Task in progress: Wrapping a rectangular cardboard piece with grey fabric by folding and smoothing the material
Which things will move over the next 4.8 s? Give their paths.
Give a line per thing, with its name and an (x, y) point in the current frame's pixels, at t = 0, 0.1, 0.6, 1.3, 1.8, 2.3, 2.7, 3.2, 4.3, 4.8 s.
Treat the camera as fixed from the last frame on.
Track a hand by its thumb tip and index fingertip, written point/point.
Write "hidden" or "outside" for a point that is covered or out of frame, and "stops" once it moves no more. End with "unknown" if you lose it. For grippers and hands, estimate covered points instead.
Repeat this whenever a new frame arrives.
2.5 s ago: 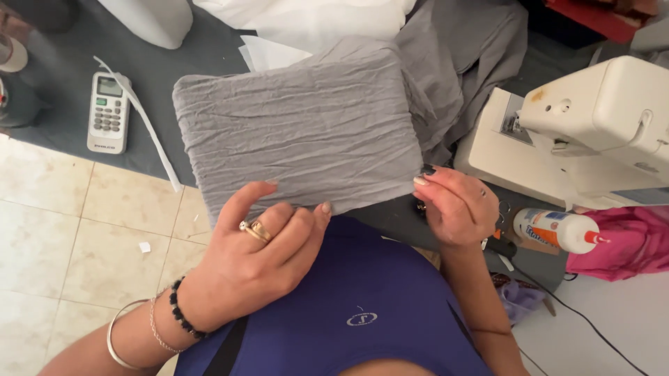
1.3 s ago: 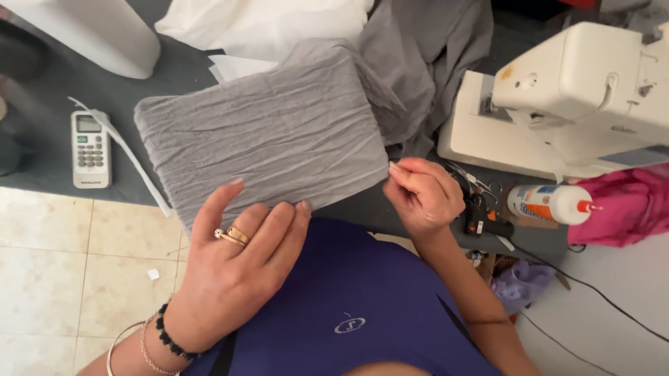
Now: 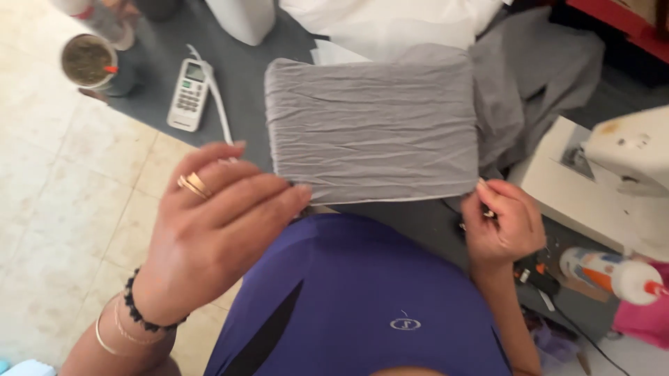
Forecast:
grey crinkled fabric: (376, 127) (377, 127) (372, 126) (374, 125) (387, 120) (411, 122) (386, 128) (386, 128) (446, 114) (446, 110)
rectangular cardboard piece with white edging: (373, 131) (375, 130) (370, 130) (369, 131) (374, 127) (387, 133) (368, 137) (368, 138) (417, 131) (413, 125)
left hand: (299, 198)/(304, 196) (292, 208)/(299, 211) (281, 188)/(292, 202) (344, 192)/(350, 198) (401, 195)/(406, 198) (427, 198)/(443, 196) (475, 290)/(474, 312) (514, 347)/(516, 346) (493, 164)/(477, 195) (496, 171)/(471, 201)
right hand: (482, 179)/(481, 189) (483, 177)/(484, 189) (485, 180)/(486, 191) (478, 182)/(481, 190) (475, 179)/(476, 188) (474, 179)/(476, 189) (474, 180)/(472, 189) (473, 178)/(473, 189) (471, 188)/(476, 196) (471, 190)/(477, 194)

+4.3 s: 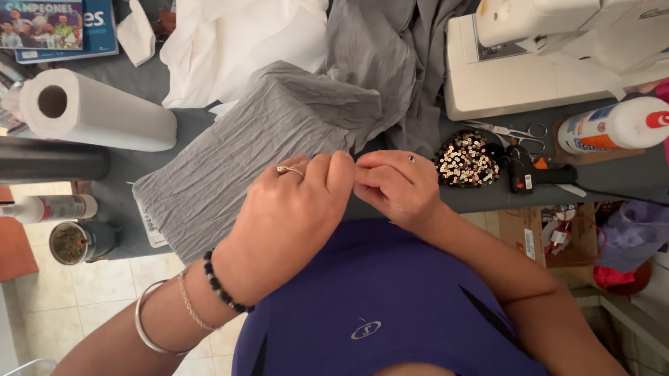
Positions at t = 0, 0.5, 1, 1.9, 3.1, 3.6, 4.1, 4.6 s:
grey crinkled fabric: (261, 141) (259, 138) (257, 134) (280, 151) (288, 141) (280, 141) (237, 138) (179, 125)
rectangular cardboard piece with white edging: (246, 172) (239, 170) (232, 180) (256, 184) (340, 173) (333, 174) (294, 197) (277, 183)
left hand: (317, 159)/(327, 191) (323, 164)/(325, 200) (308, 224)/(299, 178) (259, 178)/(211, 82) (279, 250)/(234, 119) (290, 245)/(247, 108) (222, 288)/(122, 150) (206, 314)/(73, 229)
right hand: (351, 172)/(359, 176) (350, 175)/(359, 174) (353, 168)/(351, 166) (484, 157)/(479, 147) (377, 148)/(376, 129) (359, 178)/(336, 151) (364, 142)/(355, 117) outside

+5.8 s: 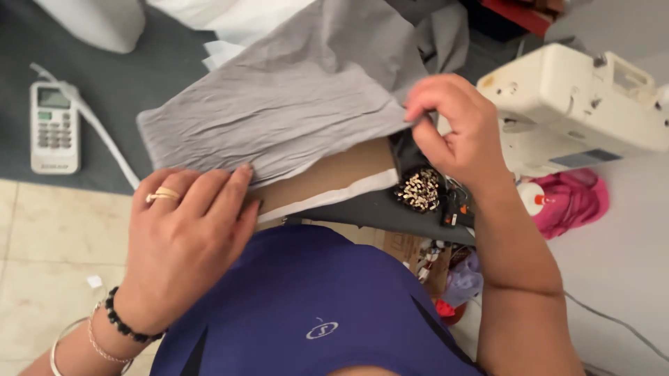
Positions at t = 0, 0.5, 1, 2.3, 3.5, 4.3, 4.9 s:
grey crinkled fabric: (298, 104) (355, 93) (429, 55) (425, 50) (406, 79) (419, 80) (397, 83)
rectangular cardboard piece with white edging: (319, 178) (335, 170) (402, 143) (354, 170) (383, 150) (394, 144) (365, 148)
left hand: (253, 193)/(247, 171) (245, 188)/(260, 185) (401, 137)/(409, 82) (396, 137)/(365, 102) (367, 64)/(375, 53) (425, 152)/(420, 166) (426, 145)/(409, 164)
right hand: (422, 115)/(410, 118) (445, 80)/(444, 89) unknown

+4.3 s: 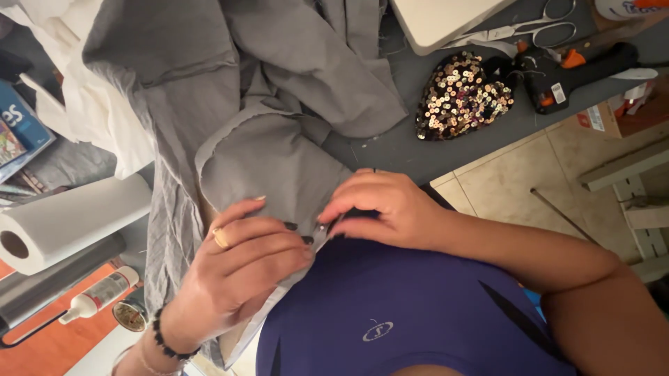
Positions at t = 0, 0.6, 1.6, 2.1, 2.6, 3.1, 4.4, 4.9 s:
grey crinkled fabric: (240, 125) (243, 126) (241, 130) (241, 132) (207, 144) (188, 189) (186, 232) (196, 237)
rectangular cardboard piece with white edging: (246, 277) (245, 272) (243, 276) (240, 277) (206, 272) (227, 260) (241, 246) (248, 243)
white-headed sewing pin: (321, 229) (321, 229) (321, 229) (321, 229) (320, 231) (325, 242) (304, 282) (309, 283)
left hand: (280, 265)/(308, 257) (266, 269)/(302, 252) (276, 254)/(290, 245) (281, 263)/(289, 258) (272, 276)/(290, 273) (261, 310)/(278, 298) (270, 297)/(280, 299) (264, 301)/(274, 304)
right hand: (333, 230)/(324, 214) (353, 198)/(346, 195) (349, 198)/(347, 195) (357, 200)/(351, 203) (336, 228)/(320, 215) (340, 220)/(342, 221) (324, 270)/(329, 263) (310, 284)/(339, 274)

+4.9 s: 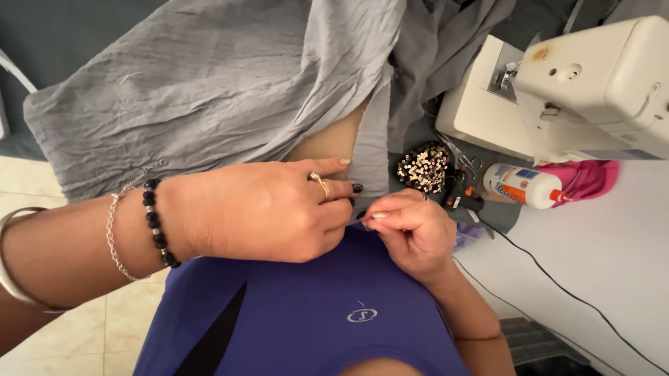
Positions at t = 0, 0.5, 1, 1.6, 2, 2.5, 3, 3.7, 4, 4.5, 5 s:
grey crinkled fabric: (251, 89) (247, 93) (249, 98) (266, 90) (242, 85) (235, 64) (296, 9) outside (301, 5) (268, 20) (275, 28)
rectangular cardboard piece with white edging: (319, 146) (322, 153) (324, 154) (318, 164) (287, 175) (257, 179) (259, 180) (275, 177) (265, 181) (267, 206) (290, 196)
white-headed sewing pin: (355, 220) (352, 220) (354, 228) (349, 234) stops
left hand: (332, 211)/(317, 221) (329, 223)/(317, 229) (329, 221)/(318, 231) (330, 238)/(321, 238) (319, 240)/(319, 239) (329, 241)/(320, 244) (339, 252)/(343, 240) (346, 249)/(349, 237) (344, 242)/(354, 229) (327, 149)/(290, 119) (322, 131)/(325, 108)
right hand: (369, 221)/(368, 228) (363, 225)/(368, 226) (356, 232)/(363, 227) (390, 86)/(385, 66) (374, 83)/(353, 63) (345, 48)/(367, 20) (338, 109)/(294, 99) (322, 94)/(325, 84) (311, 81)/(313, 76) (301, 104)/(296, 101) (278, 72)/(283, 69)

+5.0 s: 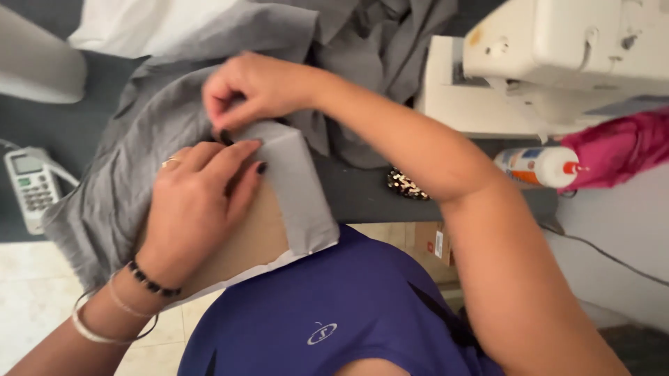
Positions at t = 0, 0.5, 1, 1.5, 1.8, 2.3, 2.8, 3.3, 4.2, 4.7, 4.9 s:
grey crinkled fabric: (199, 99) (217, 87) (190, 100) (188, 116) (202, 109) (209, 94) (183, 107) (175, 113) (198, 107) (183, 114) (176, 117)
rectangular cardboard piece with white edging: (240, 225) (232, 225) (219, 238) (228, 240) (227, 235) (223, 230) (230, 232) (234, 234) (225, 241) stops
left hand: (256, 166)/(254, 146) (253, 161)/(250, 144) (246, 162)/(251, 157) (255, 162)/(251, 160) (249, 163)/(257, 155) (252, 162)/(258, 158) (260, 161)/(266, 153) (261, 157)/(263, 155) (268, 164)/(256, 157) (275, 169)/(263, 125) (273, 170)/(280, 121)
right hand: (218, 130)/(224, 126) (341, 172)/(332, 166) (352, 164)/(349, 160) (344, 171)/(342, 167) (350, 174)/(341, 168) (355, 164)/(355, 155) (267, 137)/(274, 146) (253, 148)/(263, 152) (281, 150)/(272, 145) (266, 145)/(276, 146) (262, 148)/(276, 152)

